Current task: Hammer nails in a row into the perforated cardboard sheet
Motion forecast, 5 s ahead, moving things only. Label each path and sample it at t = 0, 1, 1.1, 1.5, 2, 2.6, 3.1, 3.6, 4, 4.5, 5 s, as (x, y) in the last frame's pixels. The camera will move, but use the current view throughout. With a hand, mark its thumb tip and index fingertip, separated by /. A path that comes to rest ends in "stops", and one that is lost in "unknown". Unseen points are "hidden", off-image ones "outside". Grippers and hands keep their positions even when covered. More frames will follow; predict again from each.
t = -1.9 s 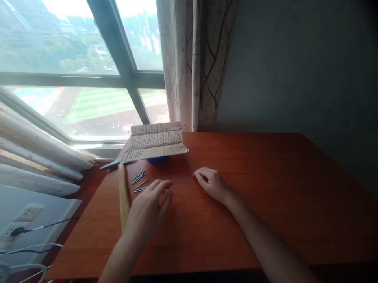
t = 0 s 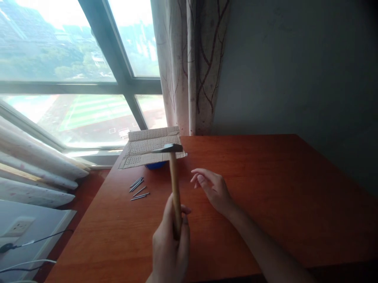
hammer with wooden handle: (175, 189) (251, 180) (250, 180) (249, 181) (249, 182) (252, 182) (238, 148) stops
perforated cardboard sheet: (154, 146) (154, 146) (154, 146) (154, 146) (154, 146) (154, 146) (154, 146) (154, 146) (159, 147) (191, 167) (193, 168)
left hand: (184, 217)/(178, 197) (194, 188)/(200, 187) (194, 187)/(200, 186) (194, 188)/(200, 187) (194, 188)/(200, 188) (193, 188)/(200, 188) (194, 186)/(202, 184) (122, 143)/(119, 138) (144, 155)/(146, 147) (172, 171)/(175, 162) (174, 173)/(177, 163)
right hand: (199, 178)/(191, 175) (240, 165)/(239, 163) (240, 165)/(238, 163) (239, 166)/(237, 164) (238, 168)/(240, 170) (245, 171)/(243, 162) (246, 168)/(249, 159) (205, 169)/(205, 163) (215, 161)/(212, 160) (225, 160)/(219, 160) (221, 166)/(218, 159)

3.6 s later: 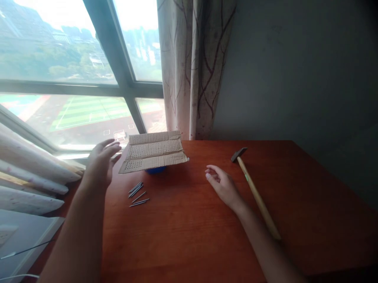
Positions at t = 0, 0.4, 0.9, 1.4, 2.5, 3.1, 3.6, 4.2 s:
perforated cardboard sheet: (155, 151) (161, 151) (193, 172) (195, 173) (206, 163) stops
blue plastic container: (156, 170) (162, 170) hidden hidden (190, 192) stops
left hand: (124, 147)/(121, 141) (146, 159)/(147, 151) (175, 176)/(177, 166) (176, 178)/(178, 168) (180, 175)/(179, 163) stops
right hand: (207, 174)/(206, 168) (217, 166)/(213, 165) (227, 165)/(221, 165) (223, 171)/(219, 164) (231, 165)/(228, 158) stops

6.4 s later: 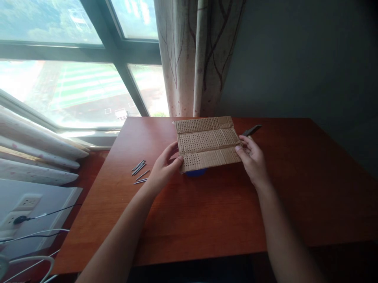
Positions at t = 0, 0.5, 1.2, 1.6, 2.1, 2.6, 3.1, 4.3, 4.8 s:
bunch of steel nails: (140, 171) (140, 171) (140, 171) (140, 171) (144, 173) (149, 171) (156, 167) hidden hidden
left hand: (185, 157)/(184, 142) (185, 157)/(185, 141) (177, 154)/(175, 143) (147, 177)/(140, 160) (144, 175)/(144, 168) (151, 172)/(152, 167) (157, 169)/(159, 163) (166, 159)/(163, 149) (163, 157)/(160, 148)
right hand: (236, 147)/(238, 136) (211, 155)/(202, 148) (207, 160)/(199, 151) unknown

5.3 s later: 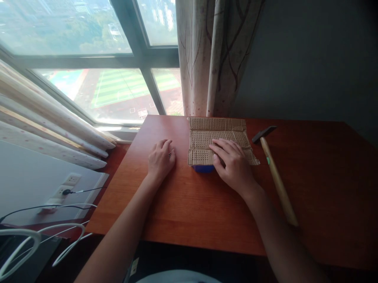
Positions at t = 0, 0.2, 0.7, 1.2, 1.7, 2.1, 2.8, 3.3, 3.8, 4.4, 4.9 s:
hammer with wooden handle: (275, 172) (275, 172) (275, 172) (275, 172) (275, 172) (275, 172) (275, 172) (275, 172) (275, 172) (292, 168) (274, 163)
single steel nail: hidden hidden hidden (171, 166) (202, 153) (204, 153) (205, 153) (207, 155) stops
left hand: (172, 149)/(171, 142) (166, 154)/(165, 147) (166, 163)/(166, 164) (167, 167)/(168, 170) (202, 156)/(204, 156) (204, 157)/(204, 156) (204, 157)/(205, 157) (206, 159)/(206, 158) stops
right hand: (216, 156)/(208, 147) (216, 156)/(208, 147) (217, 156)/(208, 147) (216, 156)/(208, 148) (215, 156)/(208, 147) (215, 155)/(207, 147) (215, 155)/(207, 147) (215, 155)/(207, 147) (273, 140)/(273, 135) (277, 143)/(277, 152) (254, 157)/(251, 159)

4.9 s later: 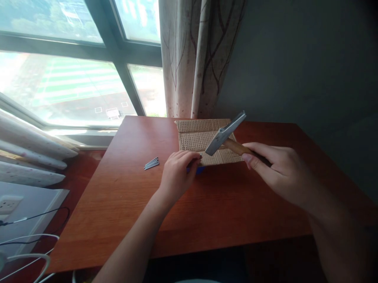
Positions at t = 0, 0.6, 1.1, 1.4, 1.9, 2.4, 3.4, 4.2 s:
hammer with wooden handle: (263, 160) (261, 166) (260, 168) (261, 168) (261, 169) (258, 169) (255, 171) (252, 173)
right hand: (245, 156)/(241, 158) (236, 155)/(229, 154) (234, 159)/(228, 156) (234, 159)/(227, 154) (235, 159)/(228, 154) (233, 159)/(226, 153) (233, 160)/(225, 153) (230, 163)/(223, 154)

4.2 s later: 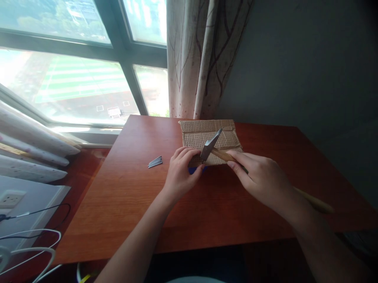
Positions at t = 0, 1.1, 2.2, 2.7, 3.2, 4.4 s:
hammer with wooden handle: (254, 173) (290, 154) (287, 156) (287, 157) (292, 158) (290, 156)
left hand: (201, 164)/(202, 155) (202, 163)/(204, 157) (199, 160)/(200, 156) (198, 161)/(200, 157) (191, 155)/(191, 152) (184, 154)/(178, 154)
right hand: (232, 163)/(225, 155) (289, 132)/(285, 147) (279, 139)/(284, 162) (277, 140)/(282, 164) (285, 140)/(289, 163) (281, 140)/(286, 162)

